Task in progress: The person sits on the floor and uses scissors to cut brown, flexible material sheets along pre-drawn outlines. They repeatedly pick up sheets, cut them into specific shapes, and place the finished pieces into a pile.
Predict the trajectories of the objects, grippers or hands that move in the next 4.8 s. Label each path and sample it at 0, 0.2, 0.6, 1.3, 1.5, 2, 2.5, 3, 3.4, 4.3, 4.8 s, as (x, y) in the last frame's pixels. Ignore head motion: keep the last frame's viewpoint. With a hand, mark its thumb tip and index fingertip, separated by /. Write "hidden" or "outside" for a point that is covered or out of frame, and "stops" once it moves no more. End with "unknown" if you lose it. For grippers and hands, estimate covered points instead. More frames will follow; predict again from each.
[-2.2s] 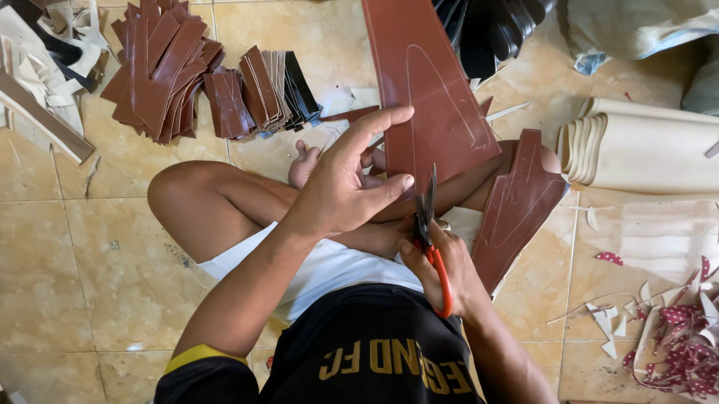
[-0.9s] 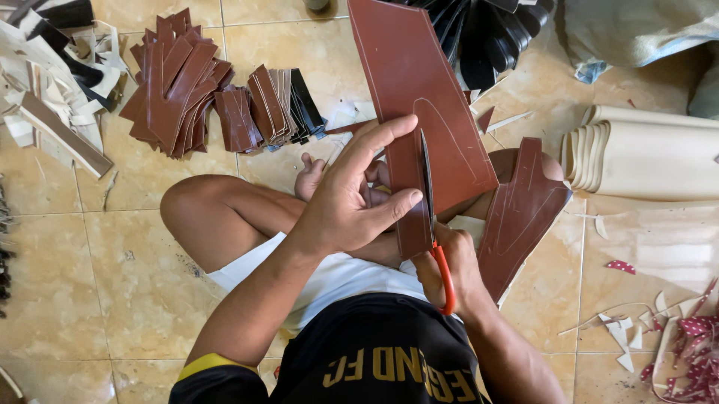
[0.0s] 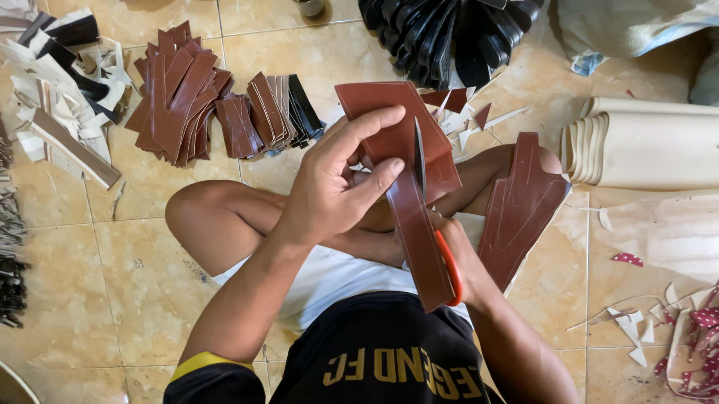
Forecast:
orange-handled scissors: (429, 215) (432, 213) (436, 230) (440, 270) (446, 264) (434, 253) (432, 207) (437, 213) (454, 247) (529, 212) (423, 243)
brown outlined leather sheet: (401, 151) (403, 156) (423, 182) (439, 201) (441, 186) (421, 176) (433, 206) (448, 242) (389, 247) (422, 193) (375, 140)
left hand: (399, 162)/(400, 117) (402, 175)/(398, 123) (368, 208)/(355, 133) (400, 236)/(409, 163) (407, 234)/(402, 157) (399, 194)/(383, 131) (410, 202)/(400, 137) (419, 216)/(418, 161) (372, 236)/(401, 199) (400, 218)/(410, 191) (374, 159)/(379, 151)
right hand: (405, 253)/(409, 242) (409, 252)/(412, 240) (438, 254)/(427, 273) (444, 306)/(421, 294) (432, 303)/(414, 273) (410, 277)/(414, 291) (398, 223)/(406, 190) (404, 211)/(404, 195) (445, 270)/(442, 257) (468, 214)/(457, 209) (410, 258)/(419, 267)

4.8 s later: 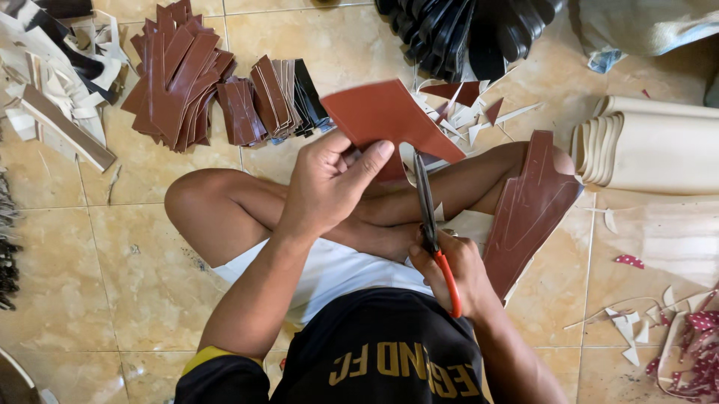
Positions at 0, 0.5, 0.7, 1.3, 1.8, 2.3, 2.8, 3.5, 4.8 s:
orange-handled scissors: (430, 233) (435, 234) (438, 236) (453, 238) (464, 253) (587, 240) (599, 246) (451, 231) (504, 198)
brown outlined leather sheet: (388, 126) (396, 134) (397, 135) (412, 142) (237, 73) (171, 84) stops
brown outlined leather sheet with notched end: (530, 211) (530, 211) (530, 211) (530, 211) (530, 211) (530, 211) (535, 232) (376, 127) (443, 173)
left hand: (386, 146)/(392, 137) (396, 152)/(398, 149) (399, 158)/(401, 152) (399, 164)/(406, 143) (235, 95)/(234, 85) (354, 169)/(353, 153) (498, 244)/(500, 213) (417, 148)/(416, 131) (457, 193)/(463, 195)
right hand: (416, 249)/(425, 258) (417, 242)/(420, 245) (420, 241)/(425, 253) (438, 251)/(461, 263) (447, 260)/(458, 266) (561, 239)/(568, 246) (557, 242)/(553, 241) (445, 242)/(430, 234) (496, 196)/(465, 220)

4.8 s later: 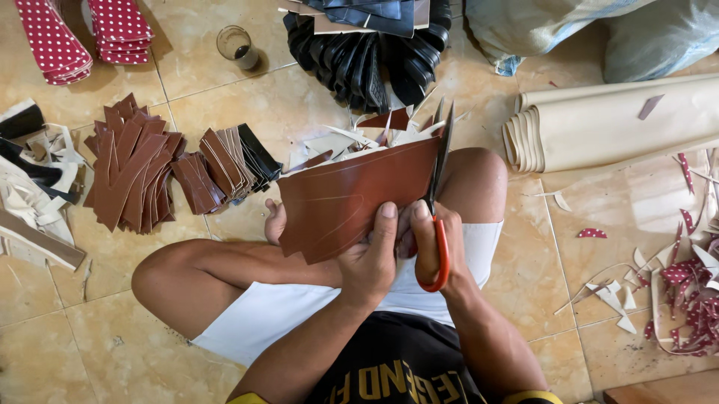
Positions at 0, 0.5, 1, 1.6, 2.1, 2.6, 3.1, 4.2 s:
orange-handled scissors: (431, 204) (462, 187) (446, 185) (408, 248) (395, 247) (402, 254) (401, 240) (408, 224)
brown outlined leather sheet with notched end: (354, 196) (318, 169) (311, 169) (271, 160) (285, 160) (295, 164) (315, 165) (323, 157)
left hand: (388, 210)/(395, 210) (358, 216)/(357, 188) (378, 218)/(378, 201) (348, 200)/(330, 162) (359, 213)/(344, 173) (349, 211)/(336, 161) (366, 219)/(364, 191) (359, 209)/(359, 182)
right hand: (421, 205)/(407, 232) (420, 200)/(421, 196) (412, 212)/(408, 200) (392, 257)/(392, 247) (376, 263)/(383, 255) (384, 264)/(392, 275) (377, 249)/(380, 247) (380, 247)/(388, 245)

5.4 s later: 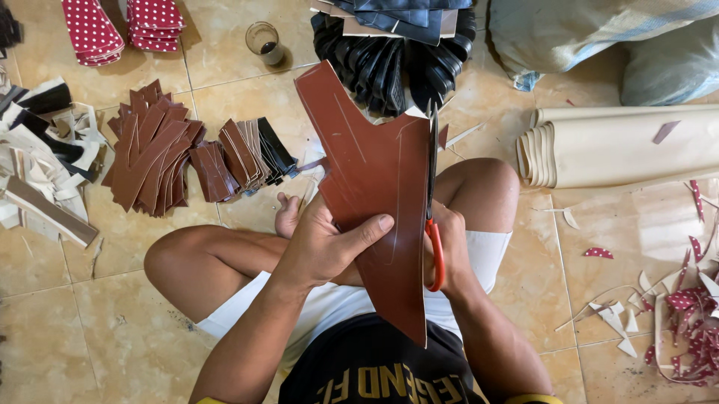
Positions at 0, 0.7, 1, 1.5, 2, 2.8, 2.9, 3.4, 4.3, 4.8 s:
orange-handled scissors: (431, 204) (484, 198) (471, 205) (481, 209) (434, 212) (426, 218) (441, 215) (392, 241) (390, 255) (388, 249)
brown outlined leather sheet with notched end: (380, 196) (351, 167) (387, 166) (377, 162) (362, 177) (340, 166) (322, 154) (305, 147) (369, 166) (365, 149)
left hand: (386, 220)/(387, 188) (376, 263)/(382, 203) (367, 202)/(367, 178) (369, 205)/(369, 180) (368, 221)/(388, 196) (367, 198)/(348, 179) (348, 190)/(322, 168) (359, 192)/(339, 172) (354, 207)/(338, 142) (361, 227)/(343, 149)
right hand: (408, 221)/(412, 226) (422, 216)/(414, 215) (422, 218)/(420, 218) (415, 224)/(427, 202) (378, 230)/(387, 211) (392, 227)/(414, 208) (402, 224)/(416, 212) (374, 256)/(373, 237) (375, 273)/(381, 274) (371, 267)/(371, 249)

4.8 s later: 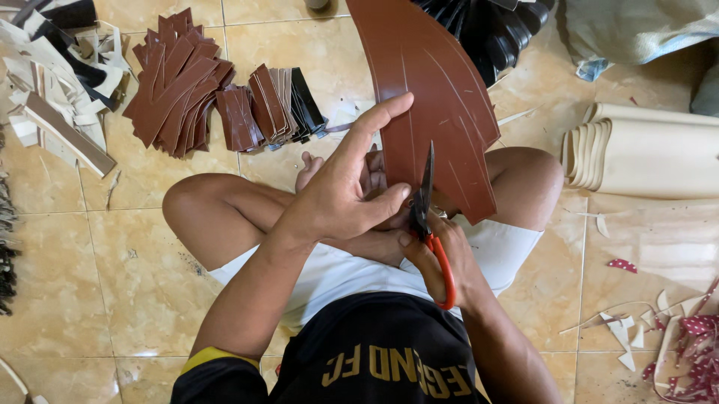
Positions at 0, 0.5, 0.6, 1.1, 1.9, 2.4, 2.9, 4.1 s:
orange-handled scissors: (424, 222) (419, 225) (425, 220) (421, 220) (434, 206) (433, 205) (441, 236) (447, 252)
brown outlined leather sheet with notched end: (427, 107) (410, 97) (416, 97) (408, 111) (410, 142) (414, 153) (426, 191) (450, 169)
left hand: (405, 194)/(402, 103) (400, 165)/(389, 88) (408, 175)/(398, 96) (405, 165)/(395, 91) (401, 158)/(395, 97) (413, 186)/(411, 116) (369, 197)/(356, 126) (433, 210)/(426, 134)
right hand: (404, 238)/(404, 219) (403, 235)/(412, 253) (404, 233)/(411, 239) (404, 233)/(412, 246) (404, 243)/(406, 232) (410, 246)/(404, 221) (443, 259)/(424, 271) (422, 272)/(422, 284)

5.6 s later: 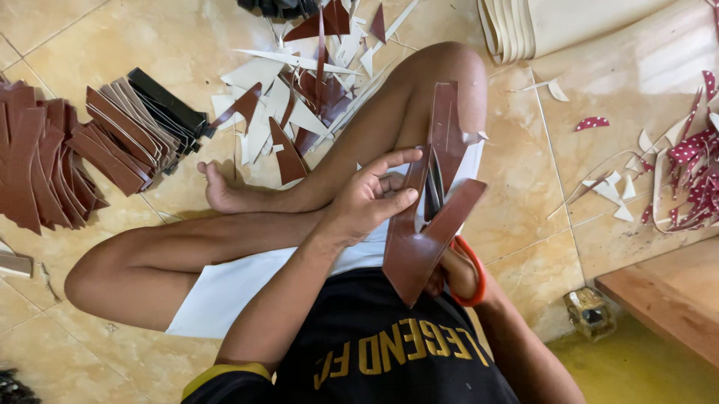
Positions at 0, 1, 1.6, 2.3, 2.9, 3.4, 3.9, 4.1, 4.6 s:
orange-handled scissors: (444, 230) (418, 166) (431, 179) (378, 218) (390, 218) (398, 218) (496, 160) (540, 135) (538, 130)
brown outlined leather sheet with notched end: (425, 230) (353, 190) (284, 113) (304, 126) (313, 137) (256, 134) (68, 161) (68, 161) hidden
left hand: (415, 198)/(422, 157) (316, 196)/(261, 139) (276, 167)/(262, 157) (268, 176)/(271, 153) (275, 184)/(283, 161) (202, 176)/(203, 161) (152, 178)/(148, 169) (330, 168)/(328, 146) (462, 137)/(440, 112)
right hand: (429, 247)/(425, 264) (381, 209)/(372, 183) (406, 189)/(420, 183) (363, 233)/(382, 238) (379, 233)/(402, 237) (389, 223)/(409, 223) (473, 169)/(493, 176) (513, 144)/(516, 156) (501, 144)/(505, 138)

